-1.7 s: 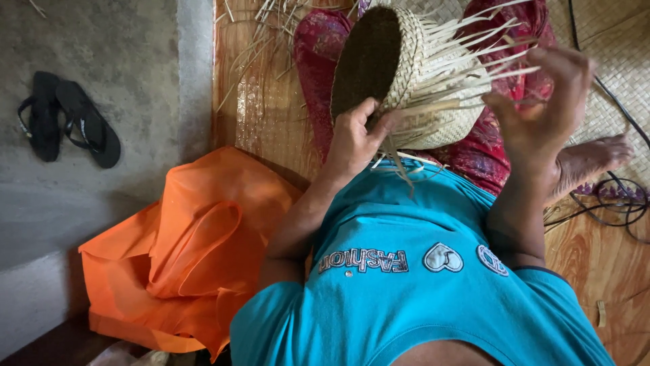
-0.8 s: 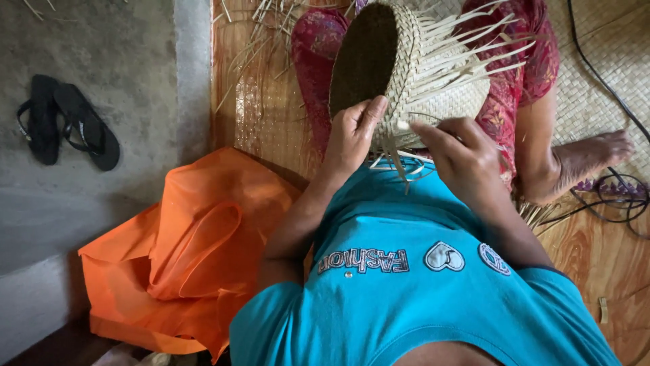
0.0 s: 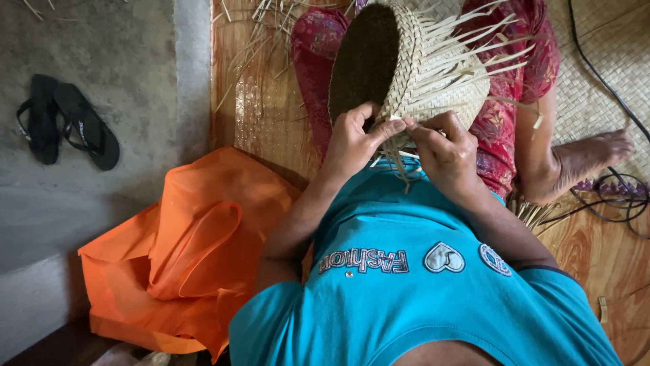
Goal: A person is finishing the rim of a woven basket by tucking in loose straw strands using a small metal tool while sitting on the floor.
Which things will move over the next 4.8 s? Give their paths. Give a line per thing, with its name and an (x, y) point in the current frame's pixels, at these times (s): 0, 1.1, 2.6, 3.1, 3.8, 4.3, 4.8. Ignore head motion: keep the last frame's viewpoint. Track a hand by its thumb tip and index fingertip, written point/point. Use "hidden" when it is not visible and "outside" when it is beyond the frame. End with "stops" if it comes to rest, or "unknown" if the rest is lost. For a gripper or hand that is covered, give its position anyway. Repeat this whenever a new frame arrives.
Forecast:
small metal tool with pale handle: (408, 125) (408, 122) (405, 120) (405, 117) (408, 112) (415, 105) (412, 112)
left hand: (406, 125)/(393, 129) (393, 112)/(384, 132) (412, 126)/(394, 129) (412, 122)/(394, 128) (406, 121)/(394, 119) (408, 117)/(393, 119) (401, 112)/(385, 119)
right hand: (410, 126)/(406, 129) (411, 124)/(406, 126) (412, 121)/(406, 123) (409, 118)/(410, 123) (410, 116)/(410, 116) (420, 112)/(419, 107) (409, 119)/(406, 117)

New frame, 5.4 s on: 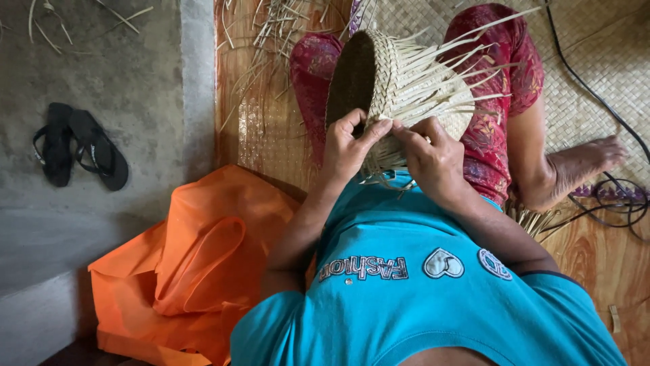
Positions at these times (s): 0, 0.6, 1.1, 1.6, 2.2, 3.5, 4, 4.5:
small metal tool with pale handle: (400, 127) (398, 120) (398, 120) (402, 126) (403, 116) (447, 125) (414, 145) (386, 138)
left hand: (392, 126)/(379, 135) (400, 126)/(386, 131) (393, 120)/(377, 135) (404, 122)/(385, 131) (401, 118)/(384, 127) (370, 110)/(379, 114) (379, 143)/(373, 128) (382, 146)/(379, 147)
right hand: (405, 132)/(393, 126) (404, 131)/(397, 123) (402, 130)/(399, 123) (403, 134)/(396, 128) (404, 127)/(402, 124) (441, 132)/(448, 124) (422, 155)/(420, 145) (395, 144)/(391, 145)

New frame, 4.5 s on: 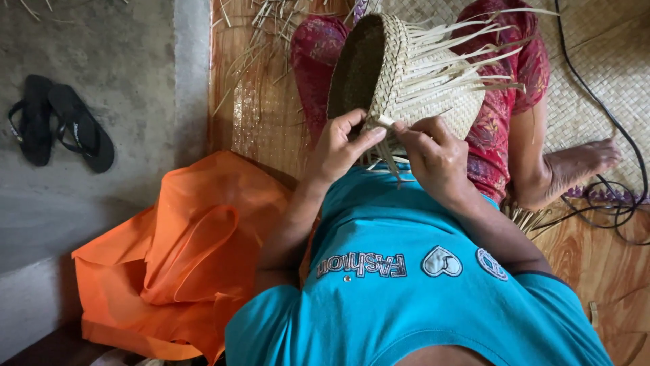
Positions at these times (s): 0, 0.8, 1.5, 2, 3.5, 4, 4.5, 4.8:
small metal tool with pale handle: (393, 124) (550, 204) (432, 128) (421, 116) (437, 105) (433, 106) (428, 110) (426, 113)
left hand: (390, 131)/(386, 133) (399, 121)/(385, 133) (378, 116)/(376, 89) (378, 115)/(376, 91) (386, 127)/(385, 75) (391, 113)/(391, 104) (330, 125)/(335, 118) (301, 147)/(305, 125)
right hand: (402, 130)/(399, 131) (502, 171)/(482, 169) (440, 137)/(440, 125) (445, 109)/(427, 115) (434, 100)/(420, 97) (428, 104)/(412, 96) (416, 100)/(408, 101) (417, 101)/(405, 102)

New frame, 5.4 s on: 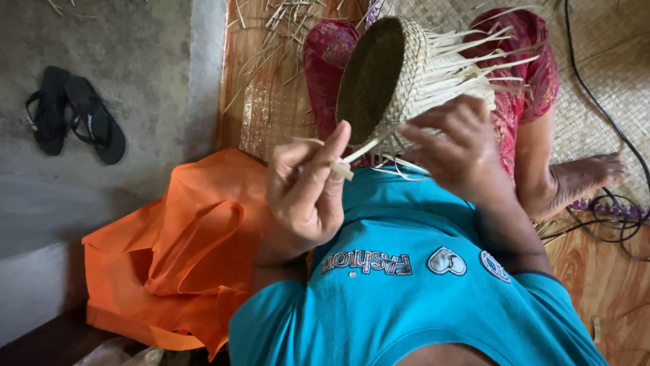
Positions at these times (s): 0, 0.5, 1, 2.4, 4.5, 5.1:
small metal tool with pale handle: hidden hidden (435, 130) (432, 130) (458, 141) (435, 122)
left hand: (342, 164)/(348, 130) (356, 125)/(353, 105) (390, 143)/(383, 143) (402, 132)/(398, 130) (390, 133)/(390, 131) (407, 149)/(390, 136)
right hand: (402, 147)/(397, 130) (367, 159)/(369, 162) (414, 131)/(419, 126) (419, 125)/(420, 125) (450, 142)/(452, 135) (435, 121)/(435, 113)

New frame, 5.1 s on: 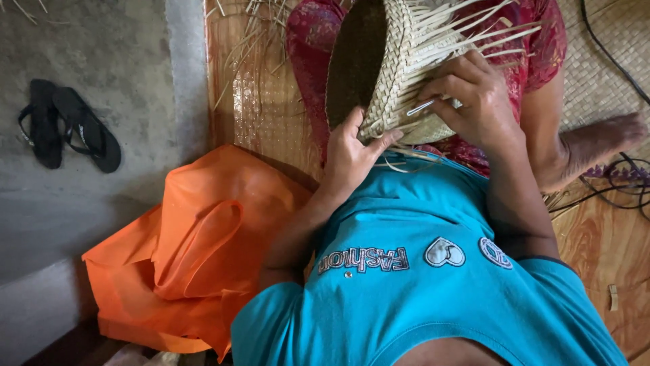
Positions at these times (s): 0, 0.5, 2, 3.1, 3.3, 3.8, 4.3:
small metal tool with pale handle: (429, 105) (424, 110) (434, 107) (438, 99) (440, 98) (444, 95) (446, 87)
left hand: (398, 137)/(380, 125) (401, 135)/(384, 137) (393, 125)/(383, 116) (394, 120)/(386, 117) (392, 120)/(387, 115) (386, 118)/(385, 114) (377, 104)/(382, 117)
right hand: (429, 104)/(427, 95) (429, 108)/(430, 99) (426, 106)/(431, 101) (433, 102)/(431, 98) (433, 101)/(434, 95) (440, 99)/(439, 92) (444, 95)/(443, 84)

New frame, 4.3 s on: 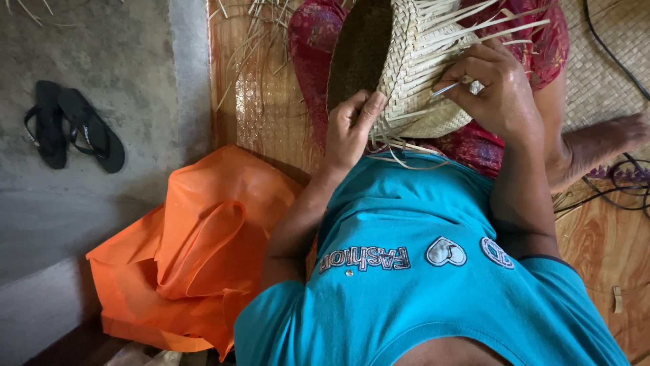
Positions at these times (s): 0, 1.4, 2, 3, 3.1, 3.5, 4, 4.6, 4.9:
woven straw basket: (405, 66) (409, 67) (413, 65) (417, 72) (417, 73) (414, 70) stops
small metal tool with pale handle: (449, 87) (455, 81) (451, 69) (466, 81) (461, 80) (460, 74) (458, 74) (452, 83) (453, 85)
left hand: (379, 104)/(384, 117) (393, 114)/(386, 108) (382, 91)/(386, 107) (390, 114)/(390, 112) (390, 111)/(388, 103) (390, 107)/(389, 99) (386, 94)/(387, 114) (397, 91)/(379, 109) (398, 94)/(375, 116)
right hand: (447, 95)/(446, 84) (446, 89)/(451, 79) (447, 75)/(449, 64) (452, 84)/(458, 75) (451, 85)/(455, 73) (450, 81)/(453, 71) (446, 79)/(450, 72) (441, 88)/(448, 80) (440, 87)/(449, 80)

